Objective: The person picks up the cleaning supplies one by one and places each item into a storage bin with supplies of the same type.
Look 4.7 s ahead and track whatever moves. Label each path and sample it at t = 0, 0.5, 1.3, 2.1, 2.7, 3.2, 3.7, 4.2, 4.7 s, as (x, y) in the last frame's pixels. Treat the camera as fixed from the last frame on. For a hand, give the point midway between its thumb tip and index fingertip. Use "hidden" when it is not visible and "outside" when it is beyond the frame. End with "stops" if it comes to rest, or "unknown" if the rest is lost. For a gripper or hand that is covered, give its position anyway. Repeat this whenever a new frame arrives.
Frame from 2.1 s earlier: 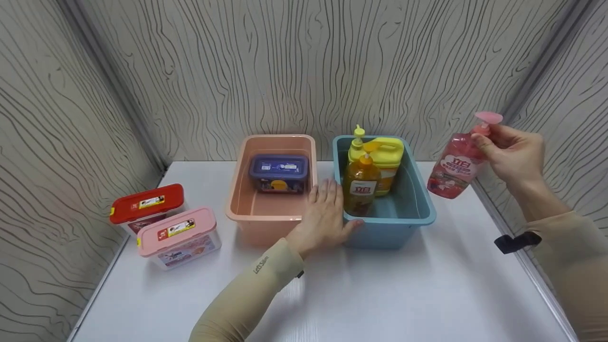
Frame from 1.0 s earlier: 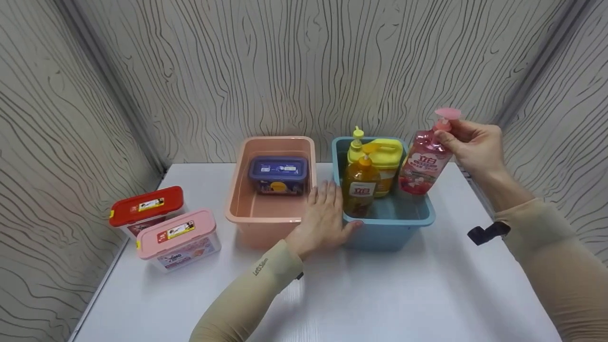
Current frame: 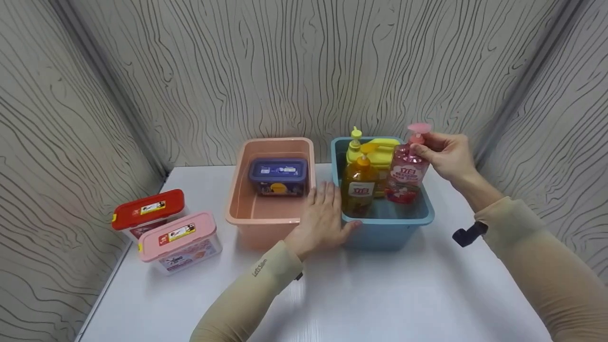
pink pump soap bottle: (407, 173) (406, 179) (401, 186) (399, 192) (397, 194) (395, 196) stops
right hand: (420, 150) (418, 155) (413, 166) (409, 174) (406, 177) (405, 184) (400, 187) (403, 185) (420, 176)

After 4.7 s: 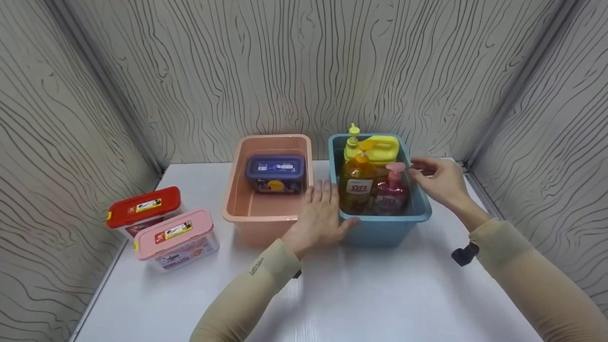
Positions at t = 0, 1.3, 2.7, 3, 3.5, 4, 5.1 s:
left hand: (354, 208) (330, 204) (286, 203) (275, 202) (260, 205) (235, 215) (203, 234)
right hand: (418, 173) (385, 194) (334, 205) (328, 203) (321, 201) (318, 203) (309, 202)

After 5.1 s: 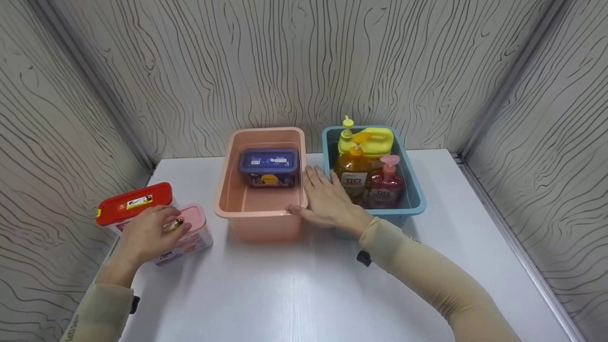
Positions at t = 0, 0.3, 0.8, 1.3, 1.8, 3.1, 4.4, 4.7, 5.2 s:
pink-lidded detergent pod box: (178, 236) (178, 236) (174, 237) (174, 236) (174, 237) (177, 239) (165, 235) (162, 232) (161, 221)
left hand: (196, 230) (191, 234) (187, 240) (184, 241) (187, 240) (190, 241) (178, 236) (174, 231) (168, 220)

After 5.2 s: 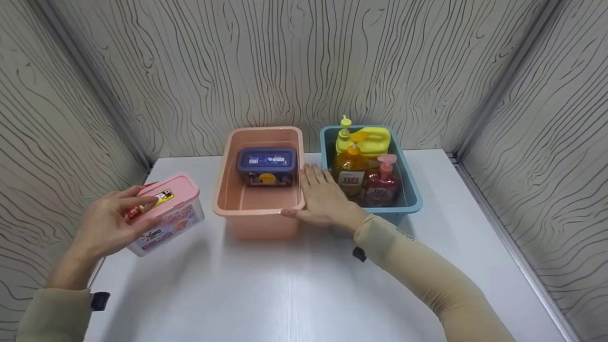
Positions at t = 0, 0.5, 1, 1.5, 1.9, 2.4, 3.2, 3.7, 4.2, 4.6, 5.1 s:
pink-lidded detergent pod box: (163, 215) (165, 198) (169, 188) (189, 177) (201, 173) (220, 171) (250, 166) (262, 166) (263, 170) (261, 172) (261, 178)
left hand: (166, 217) (168, 202) (175, 191) (194, 181) (207, 177) (227, 175) (257, 170) (269, 169) (271, 173) (269, 176) (269, 182)

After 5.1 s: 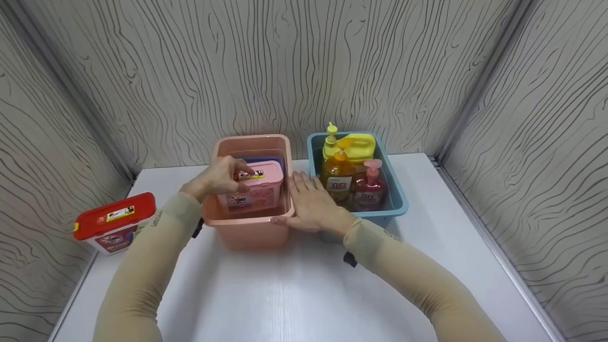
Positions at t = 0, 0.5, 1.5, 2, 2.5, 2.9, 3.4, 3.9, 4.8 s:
left hand: (258, 190) (262, 196) (265, 196) (264, 189) (251, 180) (244, 181) (232, 182) (215, 188) (180, 204)

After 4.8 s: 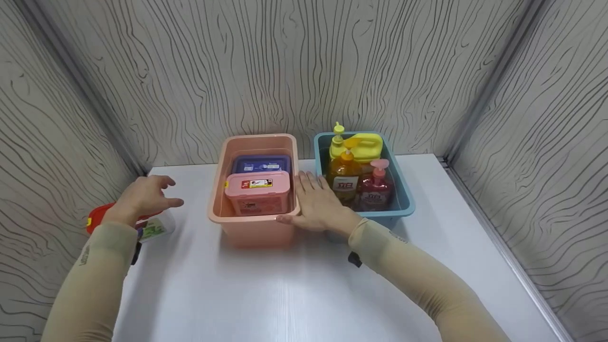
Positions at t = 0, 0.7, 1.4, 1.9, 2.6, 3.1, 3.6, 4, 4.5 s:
left hand: (188, 202) (164, 209) (151, 219) (150, 218) (151, 218) (154, 218) (150, 222) stops

